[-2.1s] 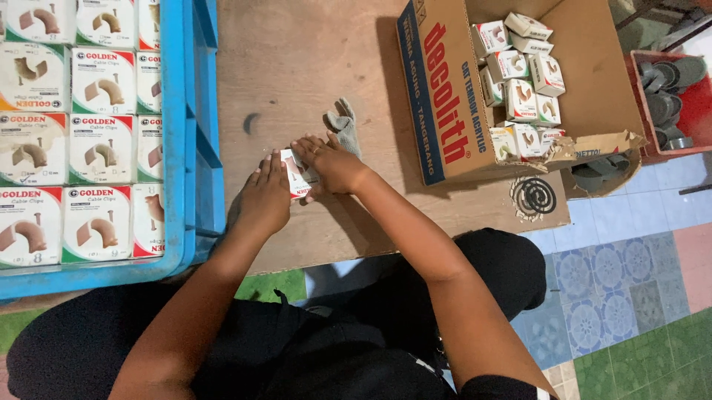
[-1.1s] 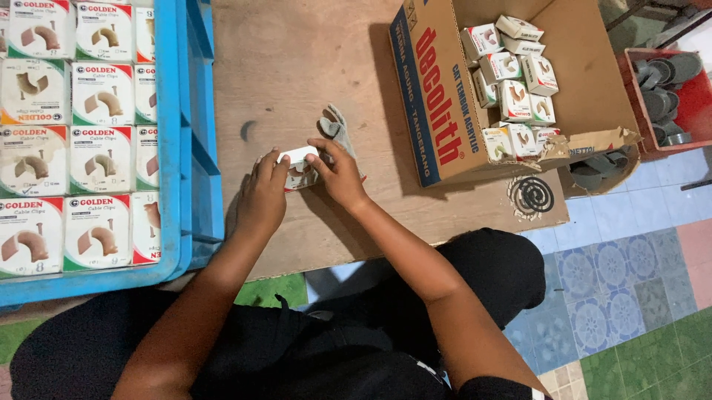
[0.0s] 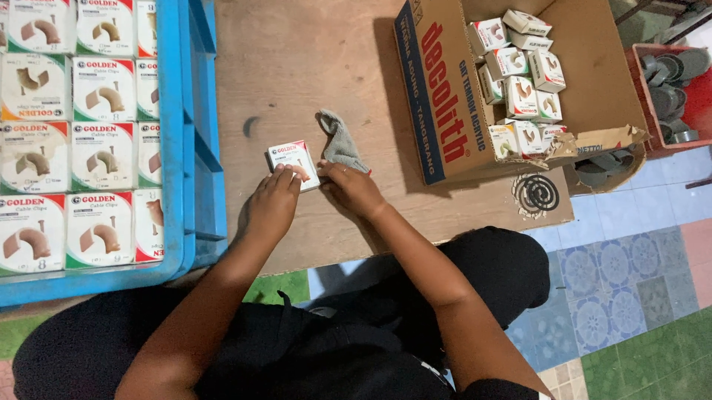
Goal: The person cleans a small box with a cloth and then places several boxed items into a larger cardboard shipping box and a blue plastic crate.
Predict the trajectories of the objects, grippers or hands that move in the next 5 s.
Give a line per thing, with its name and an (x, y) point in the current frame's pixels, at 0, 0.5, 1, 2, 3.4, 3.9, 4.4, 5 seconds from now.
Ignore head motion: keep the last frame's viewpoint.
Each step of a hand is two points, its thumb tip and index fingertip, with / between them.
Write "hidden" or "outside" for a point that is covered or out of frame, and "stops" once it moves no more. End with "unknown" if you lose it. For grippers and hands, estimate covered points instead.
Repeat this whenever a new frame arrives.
grey cloth glove with red cuff: (340, 143) (330, 142) (325, 149) (321, 145) (319, 146) (321, 145) (321, 142) (316, 140)
left hand: (292, 188)/(298, 178) (296, 188)/(299, 179) (298, 193)/(281, 160) (298, 197)/(272, 156) (299, 201)/(282, 158) (297, 193)/(281, 160) stops
right hand: (327, 187)/(322, 175) (349, 160)/(341, 158) (302, 205)/(303, 187) (288, 211)/(286, 172) (306, 208)/(301, 195) (292, 207)/(291, 174) (291, 183)/(289, 155) (277, 180)/(278, 152)

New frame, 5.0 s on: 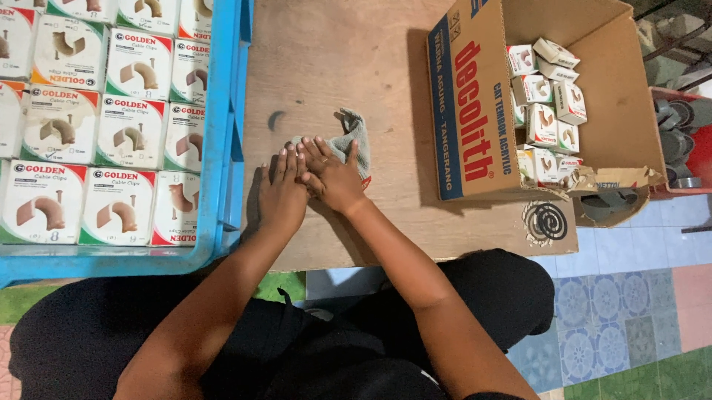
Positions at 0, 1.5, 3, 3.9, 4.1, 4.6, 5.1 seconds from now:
grey cloth glove with red cuff: (347, 142) (349, 151) (355, 143) (362, 146) (360, 153) (362, 149) (363, 145)
left hand: (309, 193)/(299, 154) (310, 195)/(296, 152) (318, 194)/(300, 157) (327, 206)/(301, 159) (319, 209)/(300, 157) (325, 209)/(301, 158) (320, 192)/(299, 158)
right hand: (298, 176)/(300, 148) (310, 216)/(306, 187) (307, 174)/(303, 150) (317, 189)/(317, 160) (329, 214)/(318, 189) (326, 199)/(323, 174) (308, 174)/(311, 142)

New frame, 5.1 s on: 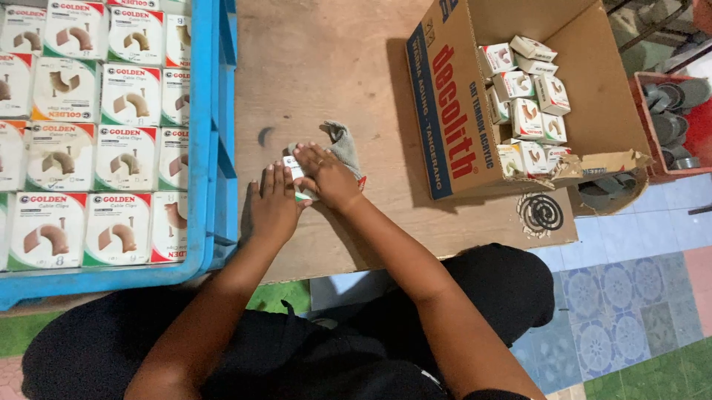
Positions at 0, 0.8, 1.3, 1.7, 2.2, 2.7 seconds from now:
small white Golden cable clips box: (298, 177) (307, 178) (318, 178) (349, 175) (283, 163) (7, 12)
left hand: (309, 199)/(286, 168) (308, 198)/(289, 168) (312, 203)/(300, 172) (342, 210)/(322, 168) (275, 239)/(238, 93) outside
right hand: (294, 182)/(295, 151) (324, 213)/(307, 151) (331, 210)/(324, 159) (361, 218)/(356, 157) (314, 219)/(291, 139) (52, 66)/outside

